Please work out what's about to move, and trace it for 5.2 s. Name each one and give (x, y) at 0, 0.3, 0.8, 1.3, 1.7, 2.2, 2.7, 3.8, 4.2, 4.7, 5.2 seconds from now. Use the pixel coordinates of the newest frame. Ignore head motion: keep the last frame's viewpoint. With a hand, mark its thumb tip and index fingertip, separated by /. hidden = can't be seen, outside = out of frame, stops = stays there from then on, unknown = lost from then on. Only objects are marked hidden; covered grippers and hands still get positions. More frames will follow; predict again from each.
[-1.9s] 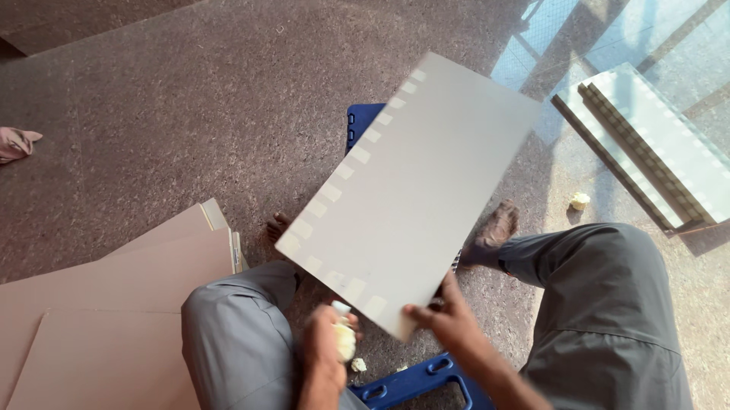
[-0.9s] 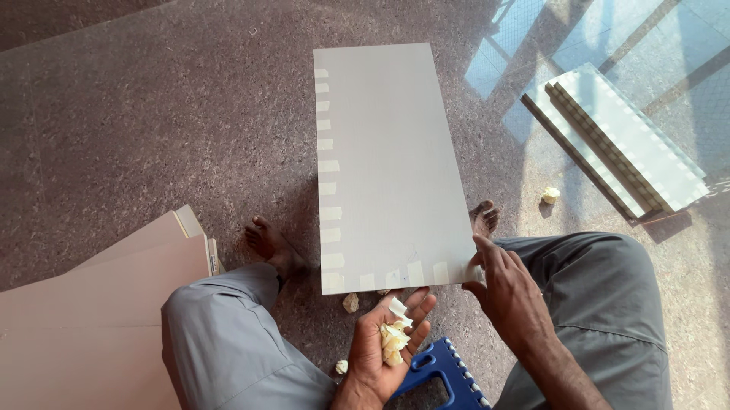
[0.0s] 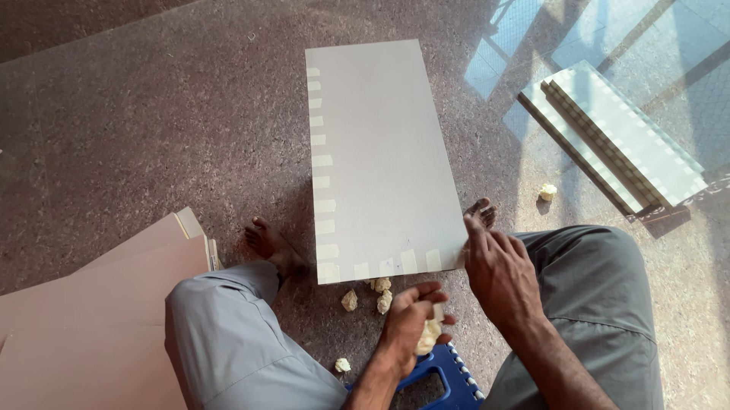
crumpled wad of masking tape: (429, 334) (434, 325) (439, 329) (455, 296) (423, 300) (466, 380) (445, 335) (425, 299) (428, 290) (430, 280) (429, 302)
left hand: (436, 308)/(441, 288) (443, 294)/(457, 270) (446, 304)/(454, 268) (459, 281)/(454, 275) (418, 287)/(423, 284) (446, 346)/(451, 345) (430, 315)/(437, 305) (419, 278)/(434, 279) (432, 280)/(436, 282) (427, 280)/(427, 262) (425, 272)/(416, 264)
right hand: (471, 250)/(475, 216) (470, 245)/(470, 220) (467, 292)/(476, 270) (467, 313)/(464, 285) (474, 297)/(476, 278) (431, 278)/(440, 221) (428, 273)/(441, 223) (438, 257)/(440, 247) (445, 304)/(449, 307) (412, 281)/(421, 243) (407, 276)/(412, 241)

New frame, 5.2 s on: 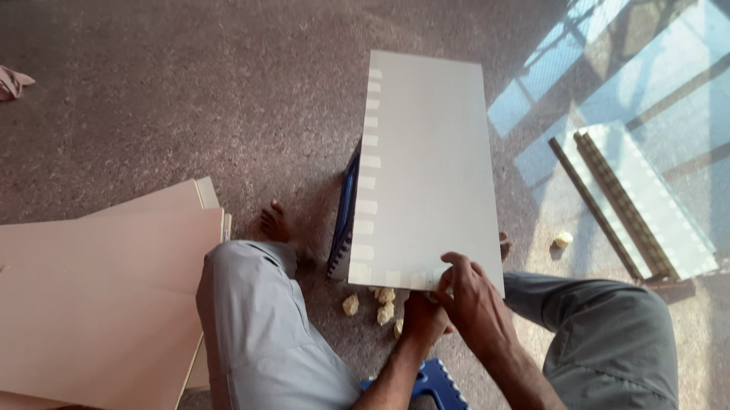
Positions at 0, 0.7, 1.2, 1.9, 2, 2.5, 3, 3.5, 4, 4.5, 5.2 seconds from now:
crumpled wad of masking tape: (451, 324) (447, 362) (424, 330) (438, 309) (432, 309) (411, 308) (400, 328) (408, 320) (417, 311) (402, 303) (399, 324)
left hand: (451, 293)/(440, 283) (456, 341)/(452, 328) (429, 311)/(433, 295) (437, 310)/(436, 303) (434, 312)/(433, 306) (407, 310)/(408, 299) (397, 314)/(407, 315) (406, 301)/(413, 304) (418, 302)/(414, 296) (399, 301)/(398, 295) (399, 314)/(405, 315)
right hand: (438, 293)/(449, 259) (435, 294)/(451, 255) (452, 267)/(457, 229) (448, 346)/(439, 335) (441, 360)/(435, 345) (420, 298)/(436, 245) (421, 287)/(436, 255) (430, 282)/(436, 265) (447, 313)/(450, 284) (421, 289)/(434, 244) (430, 278)/(434, 241)

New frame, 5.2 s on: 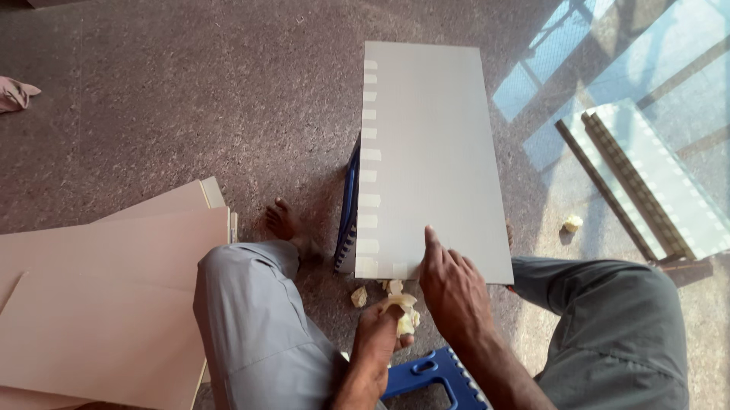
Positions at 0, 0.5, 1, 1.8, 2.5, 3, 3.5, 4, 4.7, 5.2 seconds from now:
crumpled wad of masking tape: (404, 314) (417, 306) (410, 315) (400, 316) (406, 311) (419, 312) (426, 311) (419, 309) (409, 309) (424, 296)
left hand: (403, 304)/(410, 305) (416, 296)/(422, 293) (407, 292)/(398, 276) (400, 302)/(400, 284) (404, 302)/(414, 300) (417, 309)/(424, 300) (422, 313)/(431, 303) (419, 305)/(422, 295) (404, 300)/(416, 299) (421, 290)/(414, 284)
right hand: (433, 267)/(436, 230) (435, 313)/(439, 270) (406, 289)/(418, 245) (422, 277)/(430, 245) (429, 310)/(434, 301) (423, 294)/(436, 240) (428, 286)/(433, 248) (434, 282)/(433, 251) (431, 303)/(435, 290) (447, 317)/(448, 300)

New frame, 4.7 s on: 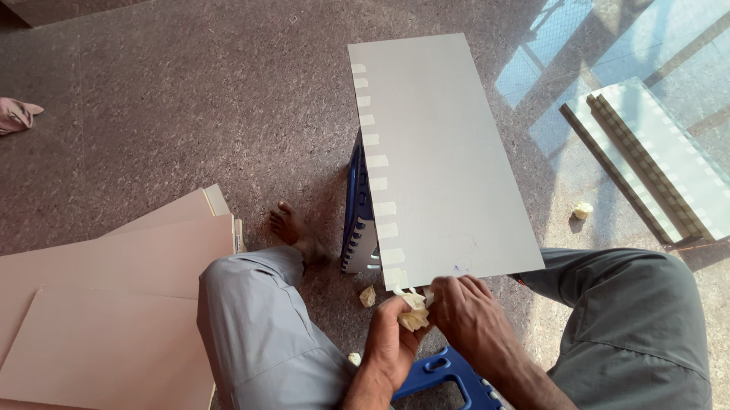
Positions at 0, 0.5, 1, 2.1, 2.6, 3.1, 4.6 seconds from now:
crumpled wad of masking tape: (414, 312) (431, 296) (387, 316) (380, 314) (371, 291) (382, 297) (377, 318)
left hand: (409, 302)/(421, 301) (426, 290)/(420, 284) (371, 301)/(376, 295) (374, 304)/(386, 295) (383, 291)/(383, 283) (372, 287)/(380, 275) (367, 306)/(388, 290)
right hand: (436, 304)/(440, 291) (454, 318)/(454, 301) (402, 295)/(403, 251) (404, 291)/(397, 275) (388, 272)/(381, 261) (402, 291)/(398, 259) (395, 279)/(388, 271)

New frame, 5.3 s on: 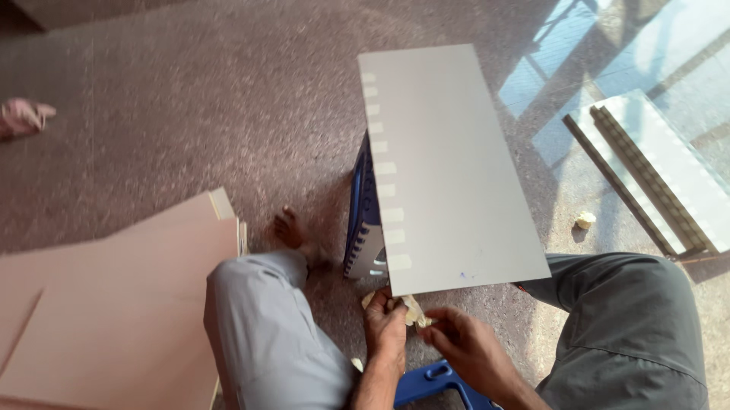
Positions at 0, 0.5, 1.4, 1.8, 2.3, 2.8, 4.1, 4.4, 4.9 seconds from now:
grey rectangular board with taped edges: (444, 162) (444, 170) (430, 166) (429, 163) (421, 177) stops
crumpled wad of masking tape: (412, 312) (369, 311) (396, 264) (392, 259) (410, 269) (477, 275) (484, 280) (489, 278) (499, 269)
left hand: (404, 303)/(404, 290) (369, 302)/(377, 298) (388, 251)/(395, 229) (390, 249)/(400, 225) (408, 262)/(411, 244) (481, 255)/(472, 251) (490, 279)/(486, 247) (491, 273)/(492, 250) (499, 267)/(506, 261)
right hand: (427, 333)/(425, 316) (439, 285)/(438, 296) (539, 247)/(557, 211) (538, 249)/(557, 214) (559, 233)/(561, 221) (567, 265)/(569, 264) (520, 249)/(536, 219) (522, 247)/(534, 226) (527, 269)/(531, 262)

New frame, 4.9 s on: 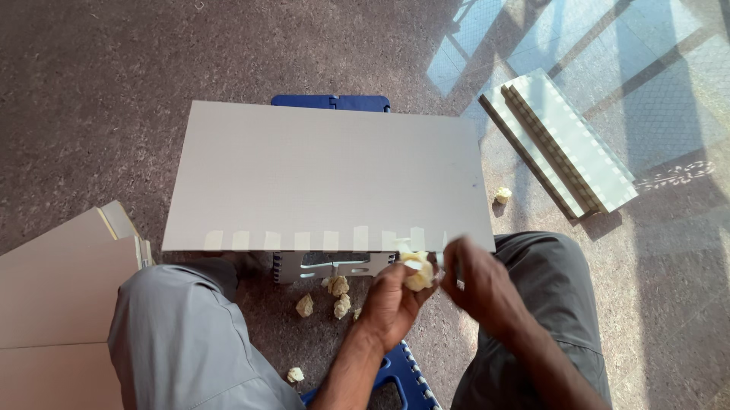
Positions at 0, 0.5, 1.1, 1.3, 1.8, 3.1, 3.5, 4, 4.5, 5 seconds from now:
crumpled wad of masking tape: (417, 270) (399, 288) (432, 282) (426, 275) (425, 268) (399, 292) (402, 281) (407, 267) (390, 284) (396, 294)
left hand: (417, 268)/(424, 260) (398, 287)/(400, 283) (436, 270)/(446, 271) (424, 269)/(441, 266) (424, 265)/(425, 265) (397, 284)/(406, 274) (406, 271)/(417, 264) (414, 263)/(415, 257) (398, 267)/(401, 263) (403, 277)/(404, 275)
right hand: (443, 267)/(446, 260) (436, 258)/(452, 218) (445, 253)/(454, 225) (445, 249)/(449, 243) (435, 283)/(440, 257) (423, 249)/(438, 215) (421, 231)/(421, 218) (413, 311)/(413, 307) (378, 270)/(377, 227) (370, 260)/(368, 210)

